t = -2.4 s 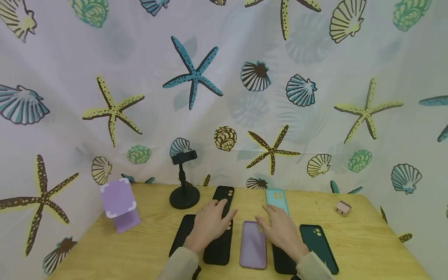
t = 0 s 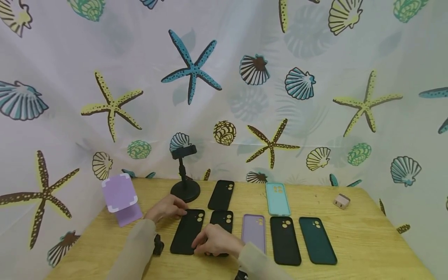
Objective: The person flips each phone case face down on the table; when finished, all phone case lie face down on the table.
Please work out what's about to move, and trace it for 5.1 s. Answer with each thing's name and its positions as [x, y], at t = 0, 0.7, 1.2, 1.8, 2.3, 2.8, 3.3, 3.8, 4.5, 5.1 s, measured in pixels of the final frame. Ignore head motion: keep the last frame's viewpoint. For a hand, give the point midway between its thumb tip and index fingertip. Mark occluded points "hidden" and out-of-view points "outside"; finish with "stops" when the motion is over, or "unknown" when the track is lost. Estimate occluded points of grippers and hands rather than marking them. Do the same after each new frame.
black phone case: [188, 231] [187, 229] [188, 225] [189, 224] [192, 222] [193, 223] [194, 223] [191, 227] [187, 231] [188, 232]
left hand: [180, 203] [181, 197] [182, 193] [183, 190] [186, 190] [187, 192] [187, 197] [186, 200] [184, 204] [184, 200]
right hand: [186, 239] [185, 240] [181, 237] [178, 230] [180, 220] [183, 218] [186, 220] [186, 227] [186, 233] [196, 228]

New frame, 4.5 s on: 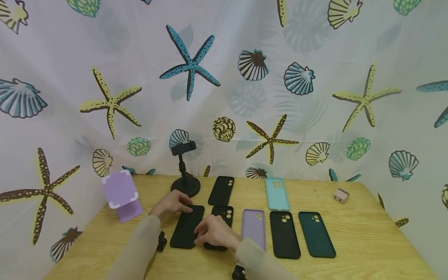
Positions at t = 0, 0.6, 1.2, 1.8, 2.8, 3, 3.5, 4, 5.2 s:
black phone case: [223, 218] [223, 218] [223, 218] [216, 231] [217, 228] [216, 227] [213, 227] [217, 225] [221, 225]
left hand: [184, 200] [185, 196] [199, 198] [203, 202] [204, 200] [204, 199] [202, 195] [207, 193] [213, 192]
right hand: [186, 228] [196, 224] [209, 231] [211, 237] [212, 237] [211, 237] [204, 231] [204, 226] [209, 217]

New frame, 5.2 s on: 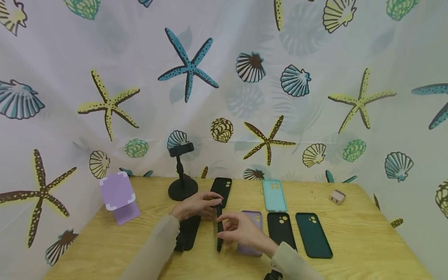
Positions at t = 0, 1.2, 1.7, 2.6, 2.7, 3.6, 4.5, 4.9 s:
left hand: [211, 193] [210, 202] [207, 203] [205, 206] [205, 205] [199, 191] stops
right hand: [207, 218] [213, 227] [211, 231] [210, 232] [210, 231] [214, 207] [216, 196] [216, 197]

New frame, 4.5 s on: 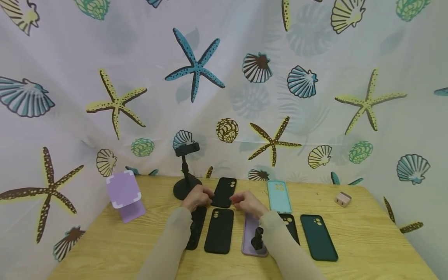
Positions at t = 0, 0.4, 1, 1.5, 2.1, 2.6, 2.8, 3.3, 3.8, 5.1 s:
black phone case: [223, 192] [224, 192] [225, 188] [224, 187] [227, 187] [231, 187] [233, 187] [233, 187] [227, 188] [225, 192]
left hand: [202, 192] [202, 190] [205, 185] [207, 183] [213, 183] [218, 186] [218, 188] [217, 192] [211, 194] [209, 192]
right hand: [220, 196] [220, 197] [219, 198] [217, 198] [214, 188] [216, 186] [216, 187] [218, 189] [222, 187] [222, 192]

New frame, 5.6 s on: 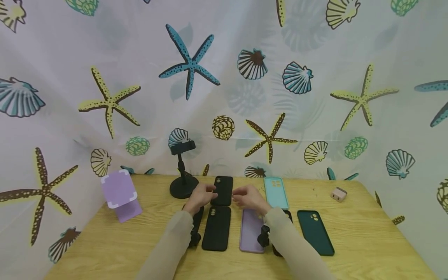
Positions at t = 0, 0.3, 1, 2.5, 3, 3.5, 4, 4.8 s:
left hand: [206, 186] [211, 186] [227, 197] [226, 204] [227, 202] [229, 201] [228, 196] [234, 194]
right hand: [221, 189] [224, 191] [236, 210] [241, 230] [241, 231] [240, 229] [233, 222] [231, 221]

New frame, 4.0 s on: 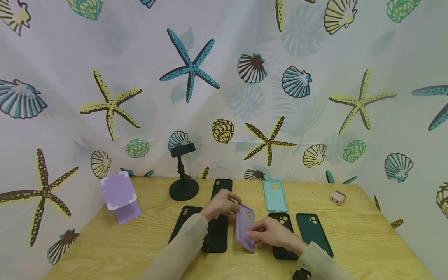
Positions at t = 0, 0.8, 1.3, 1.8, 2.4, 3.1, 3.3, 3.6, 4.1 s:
left hand: [228, 198] [233, 196] [237, 197] [237, 197] [234, 204] [230, 206] stops

